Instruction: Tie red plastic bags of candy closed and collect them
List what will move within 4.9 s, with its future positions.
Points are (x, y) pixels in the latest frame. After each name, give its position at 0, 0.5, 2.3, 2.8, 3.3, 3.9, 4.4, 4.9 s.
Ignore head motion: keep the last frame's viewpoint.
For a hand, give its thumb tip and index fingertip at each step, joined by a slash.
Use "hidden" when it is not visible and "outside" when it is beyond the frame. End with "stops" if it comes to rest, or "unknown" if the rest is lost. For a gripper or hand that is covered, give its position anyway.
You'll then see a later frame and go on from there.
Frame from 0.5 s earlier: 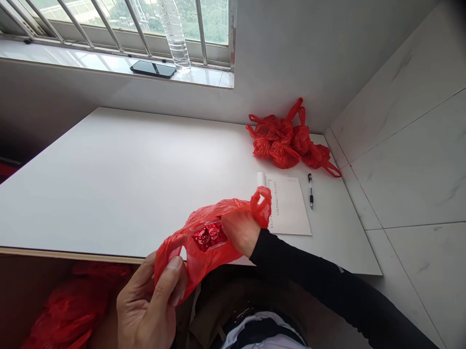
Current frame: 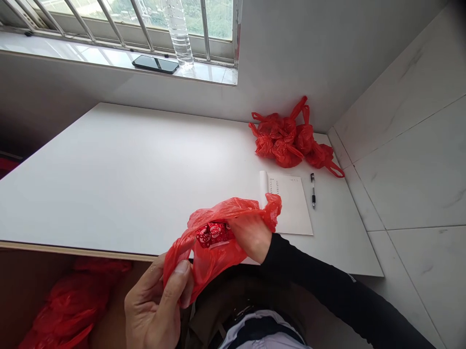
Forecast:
red plastic bag of candy: (217, 236) (217, 235) (218, 240) (212, 249) (205, 269) (247, 254) (271, 257) (268, 252)
left hand: (187, 266)/(188, 277) (186, 265)/(186, 262) (191, 262)/(190, 247) (185, 266)/(183, 250) (165, 296)/(166, 296) (205, 244)/(173, 214) (260, 231)/(260, 244) (261, 227)/(258, 250)

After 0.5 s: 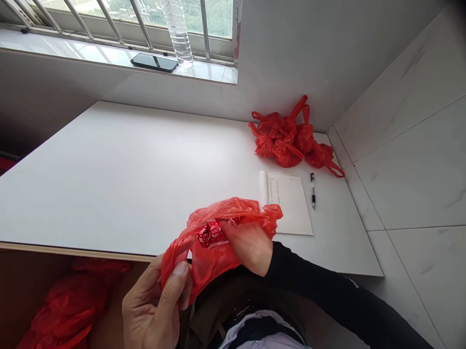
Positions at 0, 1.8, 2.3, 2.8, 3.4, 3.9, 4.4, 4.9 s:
red plastic bag of candy: (217, 236) (218, 240) (212, 250) (205, 270) (249, 256) (273, 258) (269, 253) (260, 239)
left hand: (186, 266)/(185, 263) (191, 263)/(190, 247) (185, 267)/(182, 250) (165, 298)/(166, 298) (205, 245)/(173, 214) (261, 232)/(262, 245) (262, 228)/(259, 251) (252, 226)/(255, 233)

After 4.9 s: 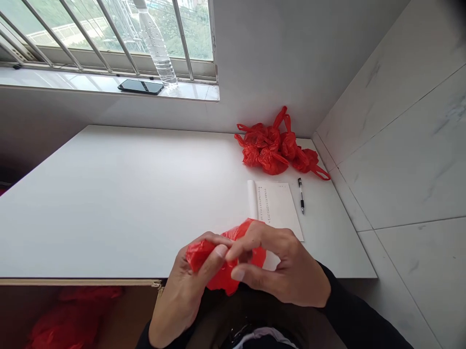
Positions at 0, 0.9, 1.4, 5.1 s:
red plastic bag of candy: (232, 258) (230, 258) (225, 247) hidden
red plastic bag of candy: (250, 156) (250, 156) (250, 156) (243, 162)
left hand: (226, 246)/(231, 251) (197, 266)/(209, 246) (225, 246)/(220, 225) unknown
right hand: (234, 266)/(229, 253) (248, 237)/(250, 242) (229, 245)/(225, 233) (249, 173)/(248, 165)

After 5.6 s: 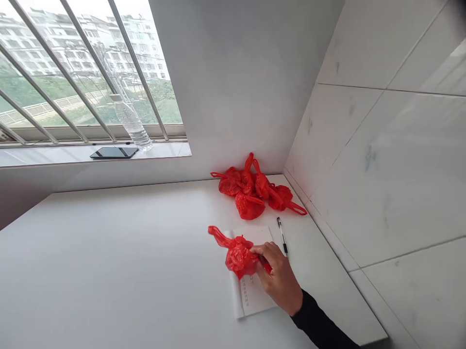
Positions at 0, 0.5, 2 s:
red plastic bag of candy: (240, 256) (252, 296) (243, 316)
right hand: (259, 262)/(251, 258) (268, 332)/(257, 321) (262, 332)/(260, 329)

